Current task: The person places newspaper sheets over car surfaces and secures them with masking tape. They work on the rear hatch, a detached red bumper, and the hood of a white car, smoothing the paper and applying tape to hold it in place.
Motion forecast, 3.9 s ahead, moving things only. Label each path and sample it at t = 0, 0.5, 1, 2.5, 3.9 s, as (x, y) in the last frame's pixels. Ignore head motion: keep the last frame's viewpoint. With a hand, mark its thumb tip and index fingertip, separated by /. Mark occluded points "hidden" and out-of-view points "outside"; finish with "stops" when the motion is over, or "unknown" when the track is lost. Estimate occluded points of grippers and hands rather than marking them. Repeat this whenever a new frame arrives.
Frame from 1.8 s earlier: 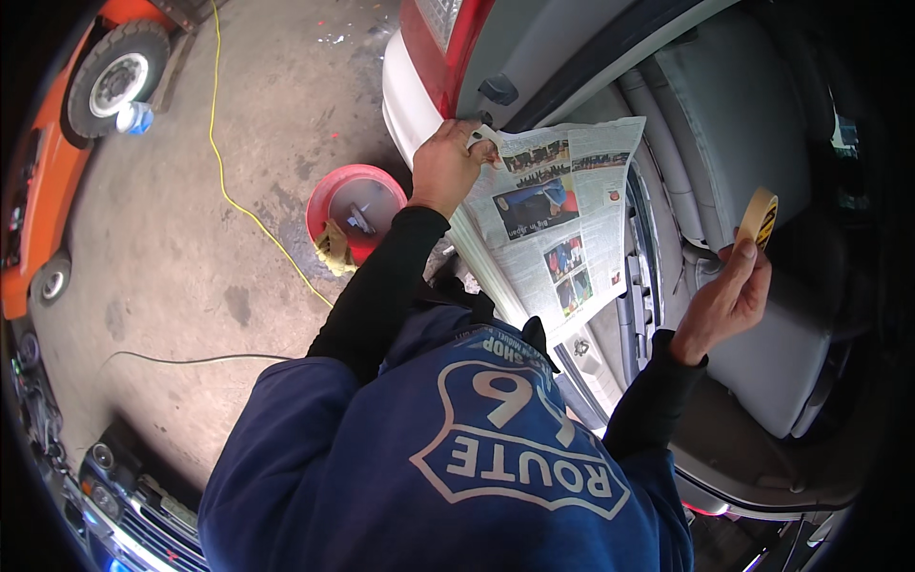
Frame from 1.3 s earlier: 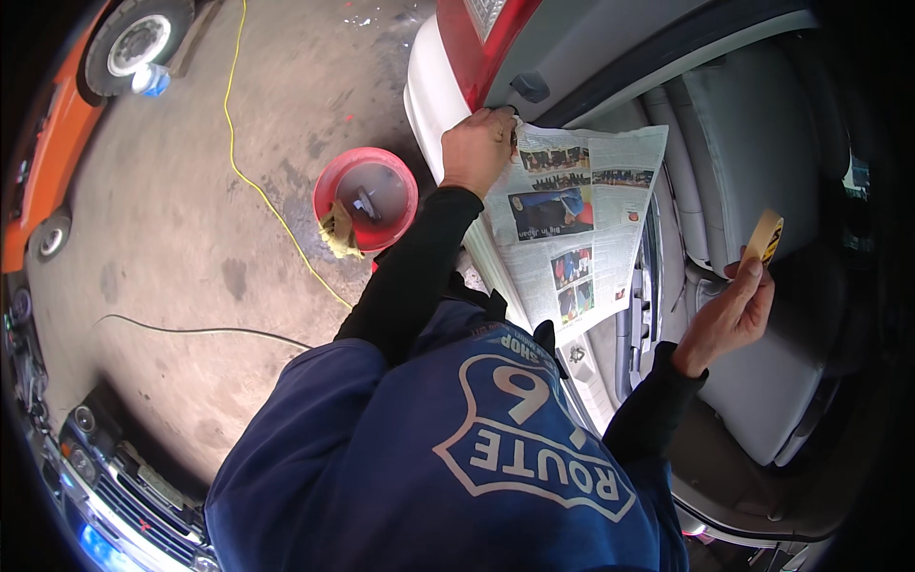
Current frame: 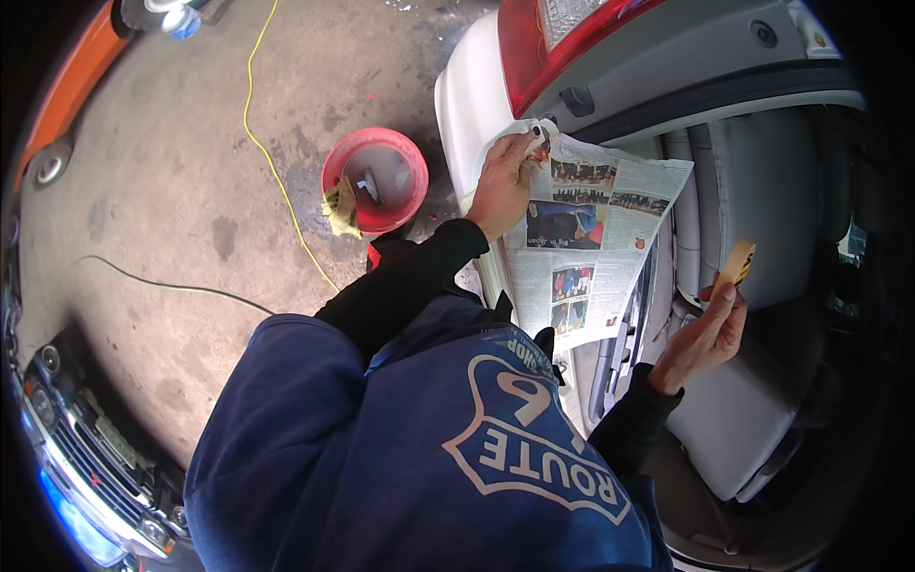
masking tape roll: (736, 267) (689, 255) (560, 252) (559, 246) (546, 157)
open newspaper sheet: (583, 236) (583, 236) (593, 226) (593, 226) (607, 228)
left hand: (520, 164)/(531, 134) (514, 174)/(516, 158) (544, 269)/(537, 255) (541, 247)/(538, 239) (538, 131)/(533, 132)
right hand: (731, 287)/(716, 280) (692, 274)/(673, 266) (544, 274)/(544, 269) (548, 263)/(543, 258) (532, 202)/(537, 164)

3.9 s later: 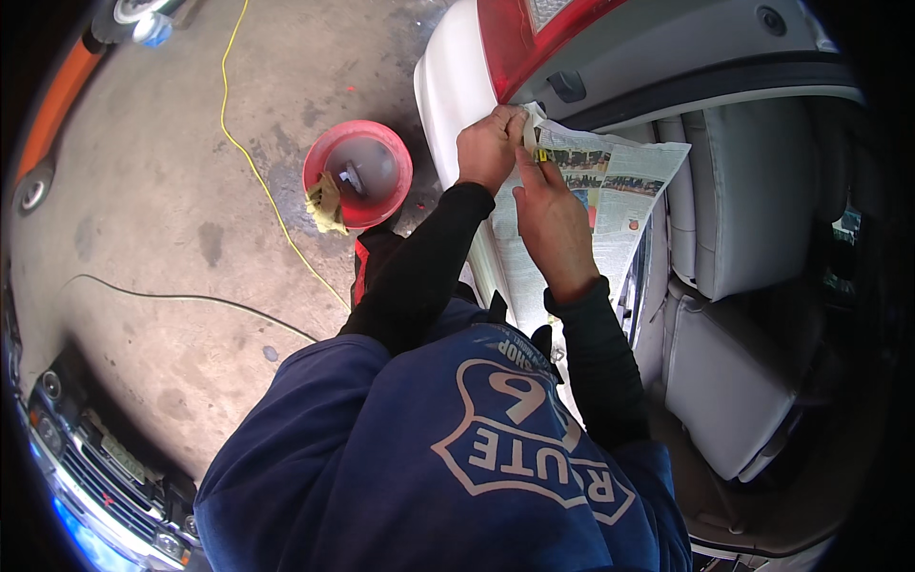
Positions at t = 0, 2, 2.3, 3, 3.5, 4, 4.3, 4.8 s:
masking tape roll: (535, 144) (489, 292) (543, 233) (603, 302) (617, 291) (583, 255) stops
open newspaper sheet: (600, 214) (587, 222) (587, 209) (595, 235) (566, 239) (546, 217) stops
left hand: (524, 116)/(519, 117) (543, 152)/(525, 126) (537, 144)/(521, 118) (560, 281)/(560, 279) (608, 230)/(609, 226) (598, 201)/(601, 198) (586, 197)/(594, 192) (582, 192)/(603, 185)
right hand: (522, 192)/(525, 152) (514, 246)/(505, 235) (543, 249)/(534, 224) (589, 313)/(585, 315) (601, 293)/(609, 283) (565, 262)/(575, 249) stops

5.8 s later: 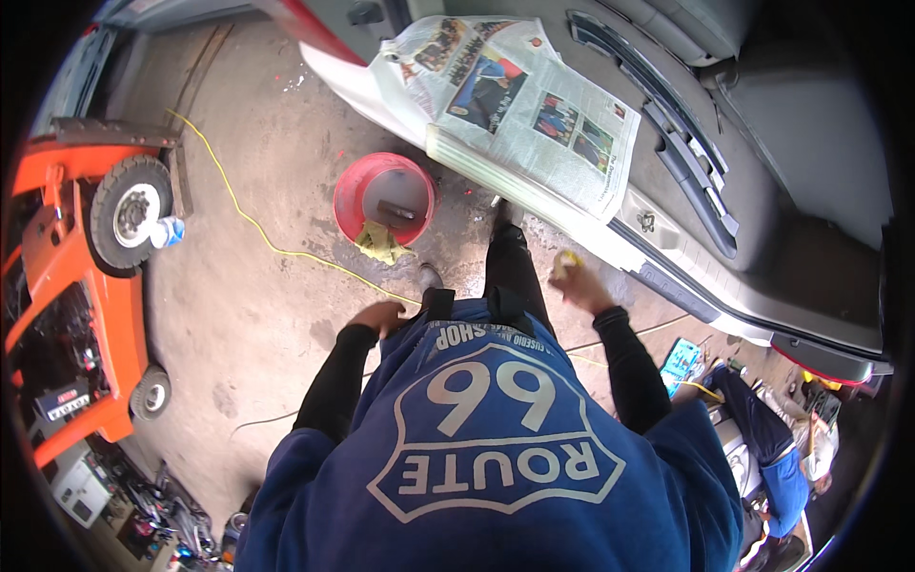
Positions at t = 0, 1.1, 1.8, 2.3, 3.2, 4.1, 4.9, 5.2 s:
masking tape roll: (566, 265) hidden (537, 329) (534, 324) (533, 292) (322, 216) hidden hidden
left hand: (413, 321)/(408, 311) (376, 332)/(378, 338) (392, 367)/(395, 362) (390, 381)/(399, 362) (370, 342)/(373, 342) (243, 307)/(245, 302) (198, 228)/(203, 231) (179, 179)/(184, 180)
right hand: (551, 284)/(557, 280) (540, 353)/(545, 351) (523, 336)/(529, 336) (521, 332)/(527, 332) (518, 297)/(525, 299) (324, 239)/(336, 237) (258, 90)/(266, 93) (197, 68)/(202, 70)

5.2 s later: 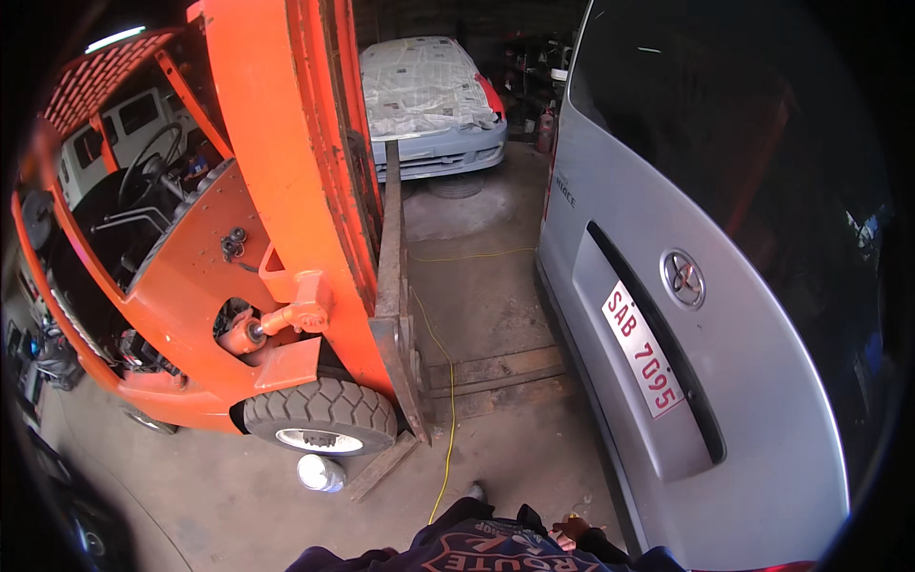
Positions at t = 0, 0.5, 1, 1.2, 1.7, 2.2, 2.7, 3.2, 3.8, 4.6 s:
masking tape roll: hidden (569, 408) (522, 260) (512, 248) hidden hidden hidden (596, 183) (618, 169) (673, 186)
left hand: (406, 548)/(407, 548) (514, 274)/(511, 276) (419, 345)/(414, 351) (422, 321)/(419, 324) (454, 196)/(453, 196) (480, 204)/(480, 206) (537, 169)/(535, 172) (551, 151)/(550, 152) (572, 151)/(571, 152) (636, 164)/(633, 164)
right hand: (554, 527)/(553, 530) (554, 413)/(555, 419) (512, 262)/(516, 272) (503, 249)/(505, 257) (543, 244)/(544, 252) (563, 204)/(563, 210) (573, 179)/(573, 184) (590, 180)/(589, 184) (613, 167)/(612, 169) (668, 185)/(667, 185)

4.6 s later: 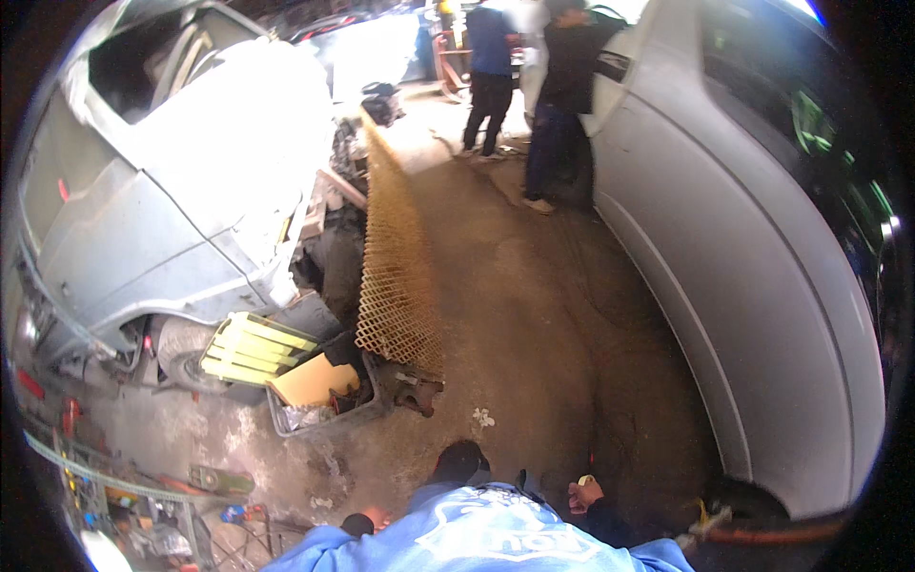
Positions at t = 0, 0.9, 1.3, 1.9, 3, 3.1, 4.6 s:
masking tape roll: (585, 482) (554, 261) (518, 165) (479, 133) (402, 87) (400, 88) (306, 96)
left hand: (392, 515)/(389, 519) (441, 223)/(437, 228) (417, 263)/(417, 268) (403, 115)/(403, 121) (357, 89)/(358, 91) (356, 91)/(356, 94) (273, 111)/(274, 113)
right hand: (569, 490)/(571, 495) (544, 269)/(546, 272) (511, 171)/(514, 172) (474, 136)/(479, 139) (400, 90)/(404, 91) (398, 89)/(402, 90) (304, 99)/(305, 98)

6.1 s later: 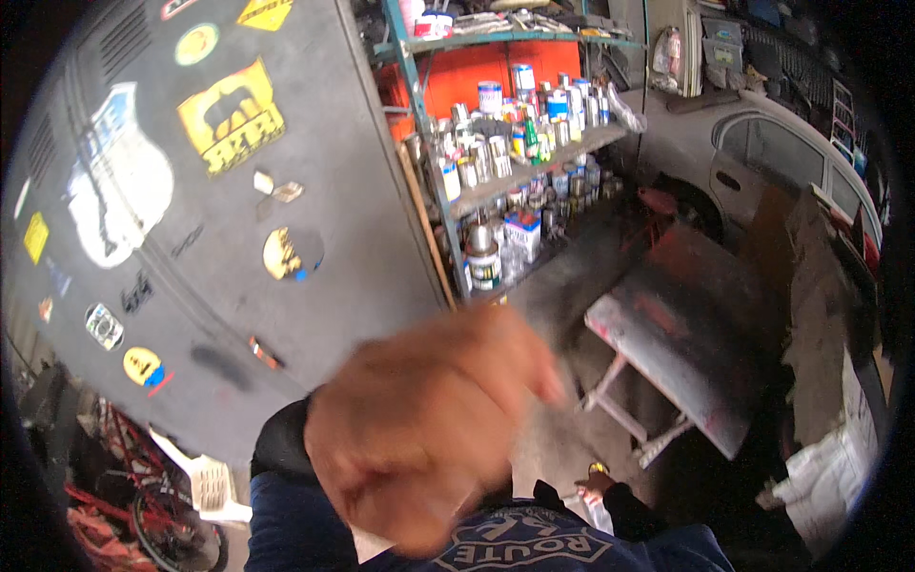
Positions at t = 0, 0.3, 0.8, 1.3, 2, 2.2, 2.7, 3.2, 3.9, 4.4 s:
masking tape roll: (598, 469) (578, 380) (550, 267) (537, 75) (514, 14) (514, 14) (525, 17) (379, 110) outside hidden
folded newspaper with blue and yellow masthead: hidden (474, 6) (479, 17) (481, 15) (466, 19) (460, 16) (423, 58) (326, 207) outside hidden
left hand: (485, 458)/(474, 474) (454, 43)/(457, 29) (466, 15)/(464, 11) (473, 14)/(470, 14) (432, 28)/(444, 27) (438, 20)/(439, 21) outside (259, 241)/(247, 241) outside outside
right hand: (574, 488)/(577, 493) (558, 398)/(565, 402) (543, 280)/(543, 287) (525, 89)/(526, 88) (498, 26)/(501, 20) (498, 25)/(500, 19) (502, 27)/(504, 22) (355, 134)/(353, 119) outside unknown

